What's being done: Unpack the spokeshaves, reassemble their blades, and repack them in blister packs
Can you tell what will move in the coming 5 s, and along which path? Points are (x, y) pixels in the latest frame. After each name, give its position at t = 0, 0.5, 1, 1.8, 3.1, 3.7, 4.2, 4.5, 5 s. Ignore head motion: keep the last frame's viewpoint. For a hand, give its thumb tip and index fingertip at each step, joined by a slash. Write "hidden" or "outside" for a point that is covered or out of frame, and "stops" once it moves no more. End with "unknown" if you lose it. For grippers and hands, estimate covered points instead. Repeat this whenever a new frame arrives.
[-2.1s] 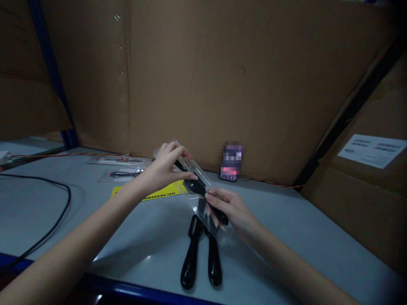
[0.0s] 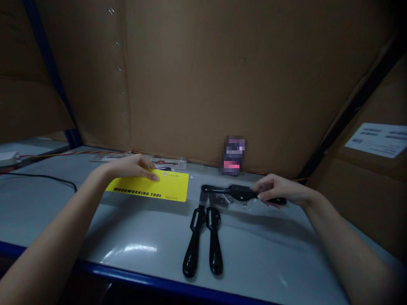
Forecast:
black spokeshave: (240, 192) (239, 191) (226, 195) (229, 194) (231, 217) hidden hidden hidden hidden
clear plastic blister shell: (240, 197) (239, 195) (226, 200) (228, 198) (232, 229) hidden hidden hidden hidden
yellow backing card: (149, 186) (142, 181) (149, 187) (134, 180) (179, 196) (183, 181) (185, 174) (187, 173) (172, 164)
left hand: (157, 180)/(157, 178) (152, 176)/(154, 175) (164, 183)/(162, 178) (150, 172)/(149, 169) (184, 190)/(173, 185) (162, 150)/(167, 155) (165, 159)/(166, 159) (166, 163)/(165, 161) (156, 156)/(154, 155)
right hand: (258, 199)/(257, 201) (256, 197)/(255, 199) (240, 202)/(243, 205) (244, 201)/(243, 202) (206, 207)/(207, 208) (213, 208)/(201, 197) (219, 182)/(217, 181) (219, 181)/(218, 178) (236, 165)/(234, 153)

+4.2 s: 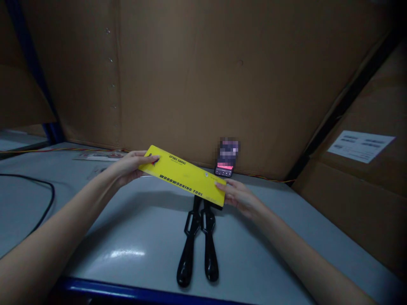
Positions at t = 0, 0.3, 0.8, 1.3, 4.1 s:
yellow backing card: (183, 175) (185, 174) (169, 163) (163, 163) (122, 191)
left hand: (161, 159)/(163, 158) (162, 163)/(162, 161) (152, 156)/(149, 154) (147, 155)/(145, 153) (124, 171)/(123, 167)
right hand: (216, 184)/(214, 183) (217, 182)/(215, 179) (232, 166)/(229, 155) (241, 155)/(240, 145) (224, 184)/(221, 188)

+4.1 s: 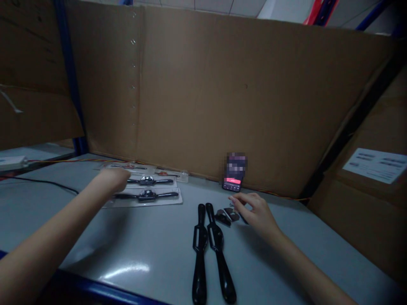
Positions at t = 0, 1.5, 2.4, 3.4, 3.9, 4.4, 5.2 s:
black spokeshave body: (216, 237) (216, 237) (216, 237) (217, 235) (229, 207) (202, 207) (203, 212)
slotted steel blade: (231, 213) (231, 213) (231, 213) (231, 213) hidden hidden (240, 208)
clear plastic blister shell: (173, 175) (209, 164) (201, 188) (195, 190) hidden hidden hidden
left hand: (139, 182)/(139, 178) (200, 165)/(205, 161) (190, 186)/(197, 182) (199, 209)/(194, 211) (205, 195)/(201, 195) (206, 196)/(211, 201) (206, 204)/(206, 203)
right hand: (233, 199)/(230, 203) (238, 197)/(234, 201) (235, 203)/(232, 199) (212, 240)/(227, 239) (228, 206)/(234, 211) (225, 204)/(222, 205) (231, 214)/(235, 207)

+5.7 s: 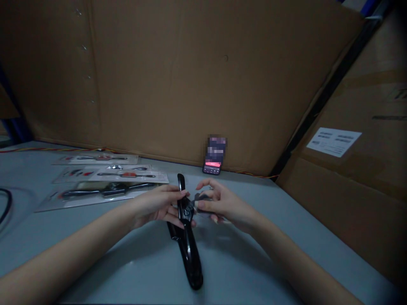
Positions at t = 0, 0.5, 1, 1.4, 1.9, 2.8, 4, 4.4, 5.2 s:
black spokeshave body: (186, 210) (187, 220) (188, 214) (187, 205) (180, 196) (193, 210) (180, 205) (182, 212) (184, 211)
slotted steel blade: (202, 202) (198, 213) (195, 213) (191, 201) (183, 191) (197, 209) (183, 201) (189, 209) (191, 211)
black cap iron: hidden hidden hidden hidden (202, 200) (196, 206) (181, 201) (187, 209) (188, 207)
small silver thumbscrew: hidden hidden hidden hidden hidden hidden (212, 188) (208, 191) (193, 201)
left hand: (191, 193)/(192, 195) (198, 210)/(198, 199) (197, 204)/(195, 194) (192, 199)/(190, 189) (181, 191)/(181, 184) (190, 204)/(196, 197) (183, 194)/(183, 190) (187, 199)/(187, 190) (189, 196)/(189, 189)
right hand: (197, 205)/(197, 189) (193, 218)/(196, 188) (193, 202)/(192, 199) (200, 188)/(198, 187) (202, 207)/(204, 200) (189, 202)/(198, 201) (215, 190)/(213, 185) (211, 189)/(208, 188) (193, 202)/(197, 205)

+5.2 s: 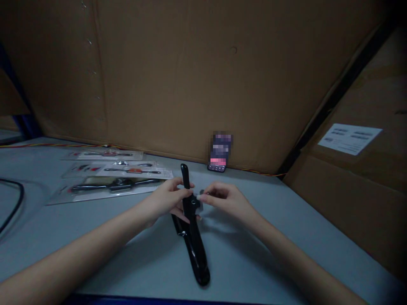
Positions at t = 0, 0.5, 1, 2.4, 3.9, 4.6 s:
left hand: (195, 192)/(195, 186) (200, 203)/(198, 189) (200, 209)/(198, 188) (197, 210)/(192, 191) (199, 207)/(195, 191) (197, 203)/(195, 193)
right hand: (199, 199)/(203, 202) (198, 201)/(201, 210) (198, 201)/(197, 205) (200, 200)/(201, 202) (199, 204)/(199, 207) (199, 209)/(194, 206)

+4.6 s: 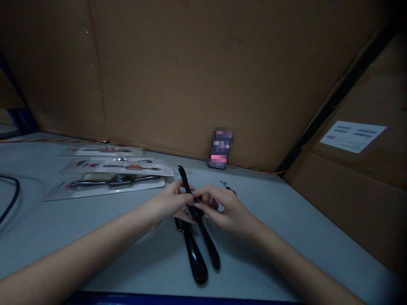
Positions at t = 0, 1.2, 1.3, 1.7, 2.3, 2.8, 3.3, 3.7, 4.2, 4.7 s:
black spokeshave body: (195, 208) (193, 206) (192, 204) (191, 201) stops
black cap iron: (198, 205) (196, 203) (195, 201) stops
left hand: (198, 200)/(196, 190) (197, 196)/(194, 186) (195, 196)/(193, 185) (193, 194)/(191, 183) (192, 193)/(191, 182) (191, 193)/(191, 182) (192, 194)/(191, 183) (194, 195)/(192, 183) (193, 193)/(192, 183) (191, 193)/(191, 183)
right hand: (200, 206)/(195, 203) (197, 202)/(197, 200) (198, 203)/(198, 196) (201, 203)/(200, 202) (203, 201)/(196, 196) (202, 203)/(192, 199) (202, 206)/(197, 204) (207, 201)/(198, 201) (207, 202)/(194, 199) (204, 205)/(192, 202)

